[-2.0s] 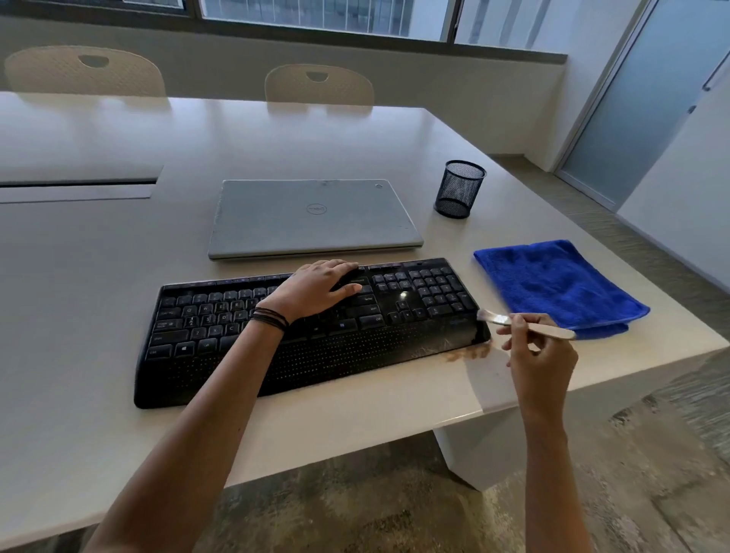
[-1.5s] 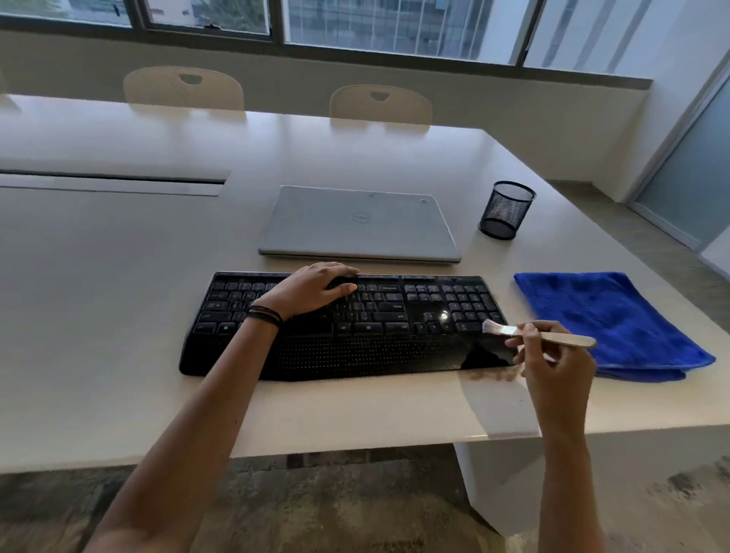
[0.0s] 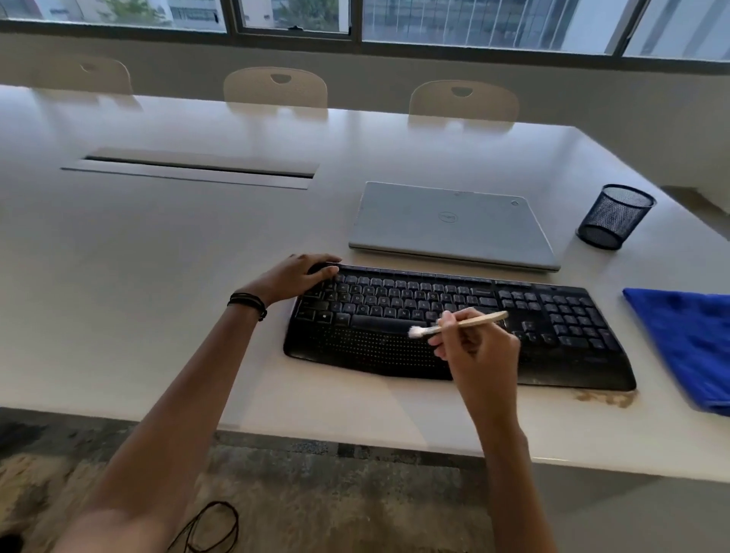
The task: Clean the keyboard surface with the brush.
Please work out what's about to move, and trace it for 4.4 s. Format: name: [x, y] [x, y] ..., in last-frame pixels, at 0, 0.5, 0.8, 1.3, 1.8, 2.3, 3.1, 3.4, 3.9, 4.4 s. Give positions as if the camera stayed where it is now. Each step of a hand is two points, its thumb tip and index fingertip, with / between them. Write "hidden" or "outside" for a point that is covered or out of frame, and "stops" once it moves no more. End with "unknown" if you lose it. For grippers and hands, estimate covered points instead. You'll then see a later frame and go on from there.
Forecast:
small wooden-handled brush: [459, 325] [419, 332] [424, 332] [438, 333] [440, 335] [434, 330] [384, 311] [381, 308] [363, 307] [369, 309]
left hand: [334, 270]/[340, 261] [327, 261]/[333, 267] [318, 260]/[329, 268] [327, 268]/[337, 260] stops
right hand: [444, 315]/[436, 326] [403, 322]/[397, 333] [411, 322]/[405, 333] [428, 320]/[418, 335] [432, 324]/[418, 333] [425, 319]/[410, 327] [374, 306]/[366, 317] [374, 299]/[363, 312] [352, 304]/[348, 315] [360, 307]/[353, 312]

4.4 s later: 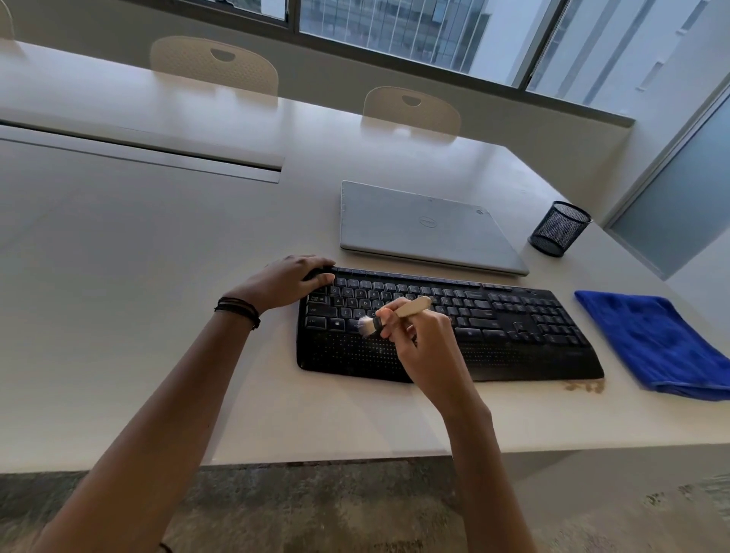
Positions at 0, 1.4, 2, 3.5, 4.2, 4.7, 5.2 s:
small wooden-handled brush: [395, 316] [427, 340] [398, 344] [354, 322] [333, 321] [349, 327] [379, 343]
right hand: [385, 314]/[377, 319] [413, 331]/[405, 346] [382, 342]/[373, 345] [344, 322]/[332, 316] [321, 320]/[308, 317] [340, 327]/[326, 331] [362, 342]/[350, 341]

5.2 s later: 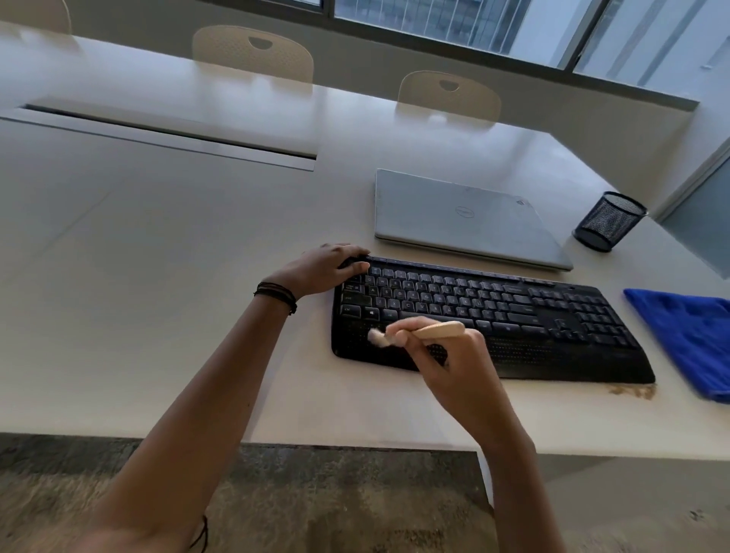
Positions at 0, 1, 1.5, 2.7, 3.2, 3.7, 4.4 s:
small wooden-handled brush: [416, 334] [429, 358] [430, 355] [415, 256] [428, 246] [436, 257] [481, 262]
left hand: [365, 266]/[365, 253] [362, 266]/[364, 253] [363, 266]/[365, 253] [354, 238]/[362, 231] [358, 237]/[366, 223] [371, 248]/[377, 233] [369, 246]/[374, 241]
right hand: [399, 333]/[387, 331] [414, 359]/[399, 353] [416, 354]/[404, 348] [406, 254]/[398, 252] [419, 241]/[410, 256] [425, 254]/[418, 269] [473, 250]/[464, 271]

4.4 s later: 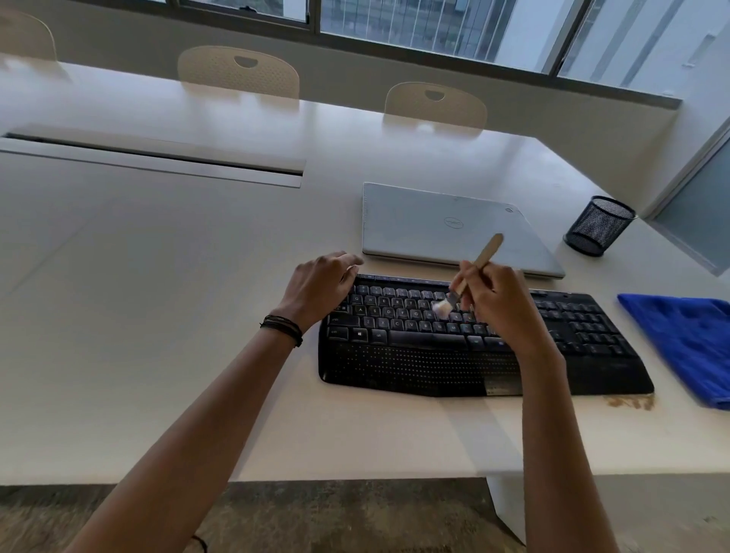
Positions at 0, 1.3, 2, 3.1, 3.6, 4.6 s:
small wooden-handled brush: [469, 277] [472, 281] [509, 289] [528, 294] [532, 279] [544, 284]
left hand: [355, 264]/[361, 258] [361, 270]/[366, 263] [368, 279]/[371, 270] stops
right hand: [460, 265]/[452, 287] [462, 278]/[451, 290] [499, 284]/[489, 302] [516, 291]/[506, 301] [522, 273]/[513, 282] [534, 275]/[522, 291]

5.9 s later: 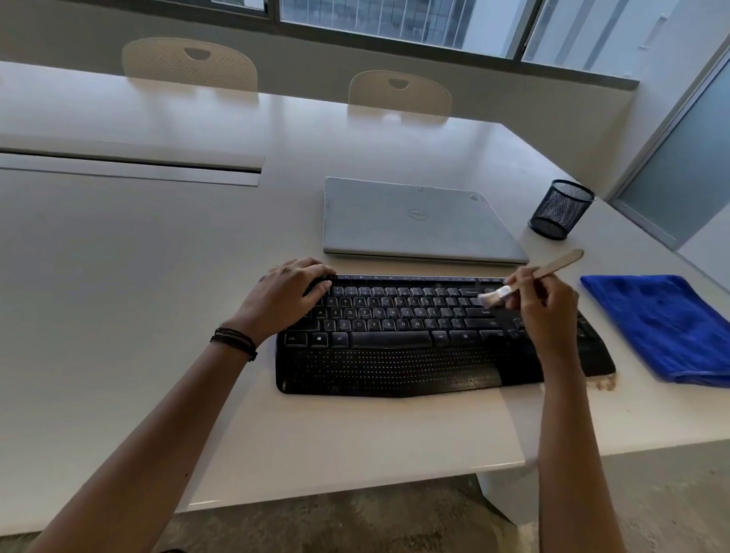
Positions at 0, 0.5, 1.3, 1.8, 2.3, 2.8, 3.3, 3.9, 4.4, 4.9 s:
small wooden-handled brush: [530, 277] [510, 289] [561, 306] [545, 310] [565, 334] [526, 352] [567, 356] [605, 356] [589, 365] [658, 349]
left hand: [328, 282]/[333, 271] [329, 282]/[334, 270] [327, 281]/[333, 270] [327, 282]/[333, 270] [326, 283]/[332, 270] [328, 282]/[334, 269] [327, 282]/[334, 271] [346, 286]/[352, 270] [378, 293]/[378, 273] [424, 296]/[423, 278]
right hand: [520, 270]/[507, 279] [495, 282]/[483, 290] [549, 295]/[533, 300] [536, 304]/[519, 311] [556, 325]/[539, 330] [514, 344]/[497, 347] [556, 348]/[538, 353] [588, 346]/[566, 355] [575, 357]/[559, 367] [652, 343]/[638, 360]

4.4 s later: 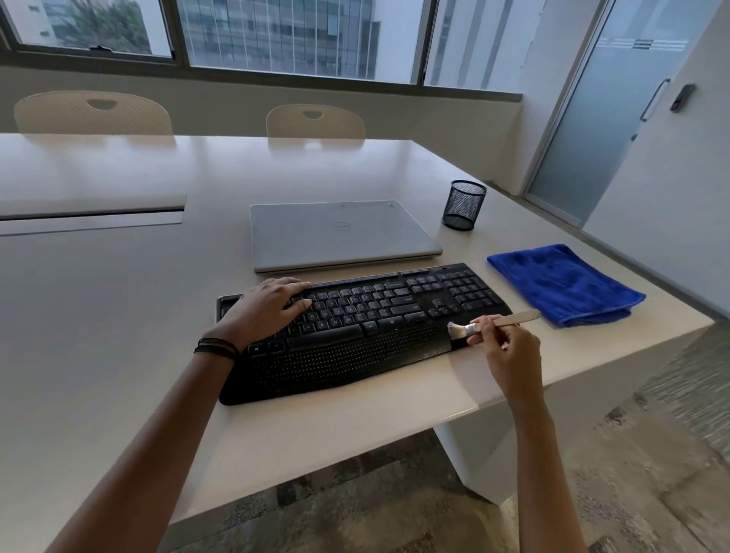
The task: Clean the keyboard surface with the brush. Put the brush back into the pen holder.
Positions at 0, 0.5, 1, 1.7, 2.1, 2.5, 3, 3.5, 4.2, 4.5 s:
small wooden-handled brush: [494, 324] [544, 301] [543, 275] [494, 252] [477, 249] [468, 248] [474, 248] stops
left hand: [309, 300]/[309, 282] [352, 295]/[350, 280] [393, 284]/[390, 271] [417, 270]/[409, 263] [415, 269]/[403, 265] [414, 269]/[403, 268] [414, 273]/[403, 268] [414, 271]/[404, 267] [415, 270]/[406, 265] [417, 265]/[414, 261]
right hand: [482, 320]/[473, 332] [538, 297]/[533, 314] [535, 269]/[527, 269] [489, 251]/[482, 245] [472, 248]/[463, 236] [460, 261]/[458, 234] [468, 254]/[458, 232] [480, 245]/[474, 235] [504, 276]/[521, 256] [525, 272]/[529, 254]

